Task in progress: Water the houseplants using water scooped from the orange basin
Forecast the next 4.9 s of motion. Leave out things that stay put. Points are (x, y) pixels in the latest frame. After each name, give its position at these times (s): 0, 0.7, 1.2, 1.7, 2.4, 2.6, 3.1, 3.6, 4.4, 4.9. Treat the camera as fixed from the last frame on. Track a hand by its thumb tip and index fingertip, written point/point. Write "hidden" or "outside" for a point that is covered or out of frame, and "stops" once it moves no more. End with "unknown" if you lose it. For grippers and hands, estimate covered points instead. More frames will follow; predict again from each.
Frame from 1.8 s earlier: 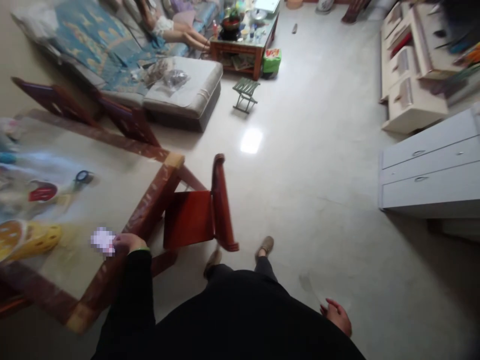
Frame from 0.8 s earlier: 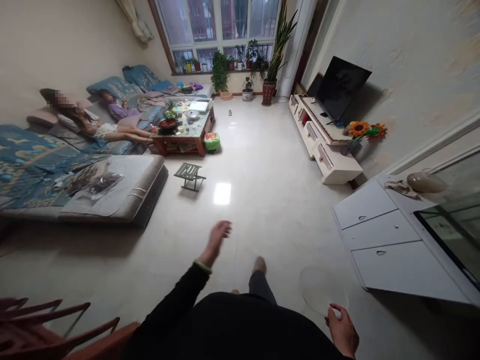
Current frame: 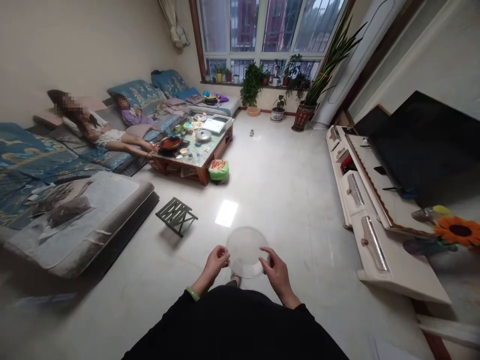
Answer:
clear plastic bowl: (247, 252) (281, 146) (276, 113) (283, 93) (279, 81) (280, 80) (268, 77) (262, 74) (257, 86) hidden
left hand: (235, 249)/(226, 251) (272, 145)/(265, 149) (270, 113)/(265, 118) (279, 92)/(273, 98) (275, 80)/(271, 86) (276, 79)/(273, 83) (266, 75)/(264, 80) (260, 73)/(258, 77) (255, 87)/(253, 88) (250, 99)/(249, 101)
right hand: (259, 254)/(258, 247) (291, 146)/(293, 154) (286, 109)/(286, 116) (291, 90)/(291, 97) (284, 78)/(284, 85) (285, 77)/(284, 84) (273, 76)/(273, 80) (265, 72)/(266, 77) (259, 83)/(260, 86) unknown

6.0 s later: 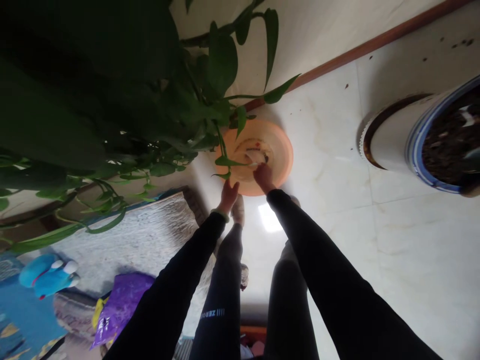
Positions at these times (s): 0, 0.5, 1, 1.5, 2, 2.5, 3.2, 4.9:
clear plastic bowl: (253, 158) (261, 170) (296, 181) hidden hidden hidden hidden hidden
right hand: (254, 171)/(252, 168) (268, 180)/(278, 187) (318, 216)/(329, 227) unknown

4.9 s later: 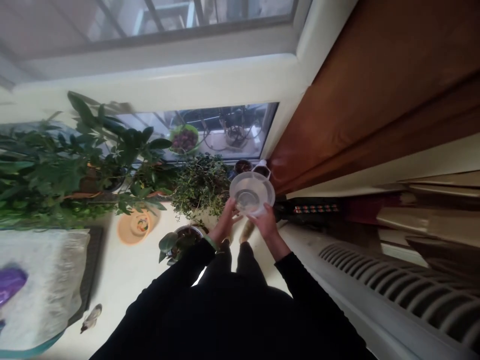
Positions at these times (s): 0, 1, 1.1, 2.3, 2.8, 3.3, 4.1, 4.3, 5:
left hand: (236, 197)/(236, 197) (239, 189)/(236, 192) (240, 188)/(236, 192) (241, 187)/(237, 190) (238, 190)/(234, 191) (240, 195)/(237, 198) (239, 194)/(239, 195) (238, 193)/(239, 195) (238, 189)/(239, 193)
right hand: (261, 203)/(257, 202) (259, 198)/(254, 199) (259, 198)/(255, 198) (260, 195)/(254, 195) (258, 194)/(254, 195) (259, 195)/(257, 195) (259, 190)/(256, 192) (258, 189)/(256, 192) (258, 186)/(255, 190)

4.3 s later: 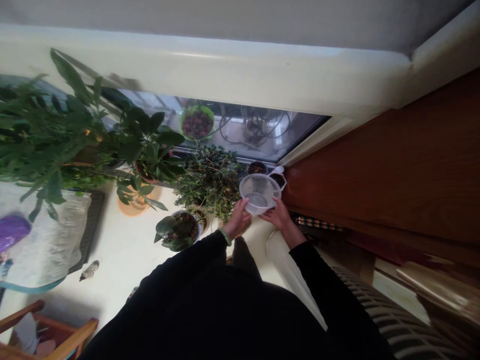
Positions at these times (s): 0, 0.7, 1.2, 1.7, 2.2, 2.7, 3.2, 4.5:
clear plastic bowl: (259, 193) (260, 193) (260, 192) (260, 192) (261, 190) (266, 190) (255, 197) (232, 191)
left hand: (247, 199)/(246, 199) (248, 195)/(247, 197) (248, 194)/(248, 197) (248, 192)/(248, 197) (250, 194)/(249, 197) (249, 218)/(247, 202) (203, 194)/(207, 188) (200, 205)/(204, 203)
right hand: (269, 198)/(265, 199) (270, 195)/(265, 197) (270, 195)/(265, 197) (270, 194)/(266, 197) (272, 196)/(268, 197) (276, 199)/(275, 196) (265, 202)/(266, 195) (235, 192)/(246, 185)

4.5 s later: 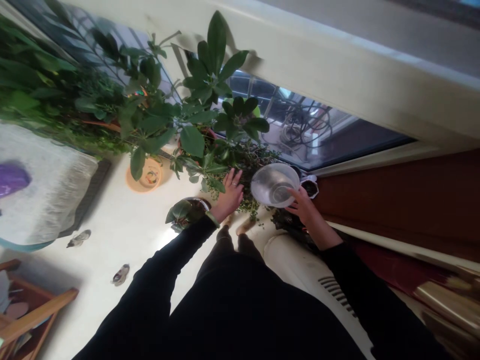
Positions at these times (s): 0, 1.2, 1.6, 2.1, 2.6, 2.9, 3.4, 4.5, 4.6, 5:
clear plastic bowl: (275, 186) (278, 185) (278, 194) (269, 196) (267, 195) (266, 194) (266, 194) (297, 170) (296, 167) (293, 158)
left hand: (240, 193)/(243, 192) (240, 205)/(249, 200) (238, 200)/(243, 186) (239, 180)/(243, 173) (239, 181)/(243, 174) (237, 181)/(242, 173) (237, 181)/(242, 173) (257, 168)/(262, 159) (257, 169)/(261, 158) (254, 170)/(256, 161)
right hand: (284, 187)/(289, 184) (288, 188)/(290, 187) (288, 199)/(291, 194) (278, 199)/(284, 194) (274, 197)/(282, 191) (274, 196)/(282, 190) (274, 196)/(281, 191) (311, 173)/(309, 176) (309, 170)/(308, 171) (305, 161)/(305, 159)

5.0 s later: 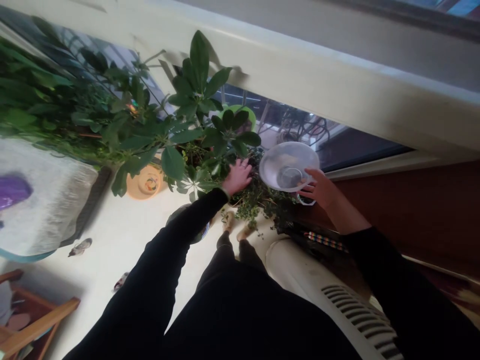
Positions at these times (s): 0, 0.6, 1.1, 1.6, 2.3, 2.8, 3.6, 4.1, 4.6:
clear plastic bowl: (289, 167) (283, 165) (279, 165) (281, 164) (296, 187) (276, 188) (272, 182) (280, 187) (287, 203)
left hand: (250, 179)/(253, 170) (247, 178)/(250, 168) (246, 178)/(249, 168) (246, 178)/(250, 166) (243, 190)/(245, 177) (235, 199)/(241, 189) (235, 198)/(243, 189) (235, 195)/(243, 184) (227, 187)/(233, 180)
right hand: (301, 170)/(302, 168) (292, 164)/(298, 159) (286, 164)/(295, 157) (291, 165)/(297, 161) (309, 193)/(310, 190) (284, 191)/(291, 187) (278, 181)/(291, 176) (292, 188)/(292, 191) (300, 209)/(295, 209)

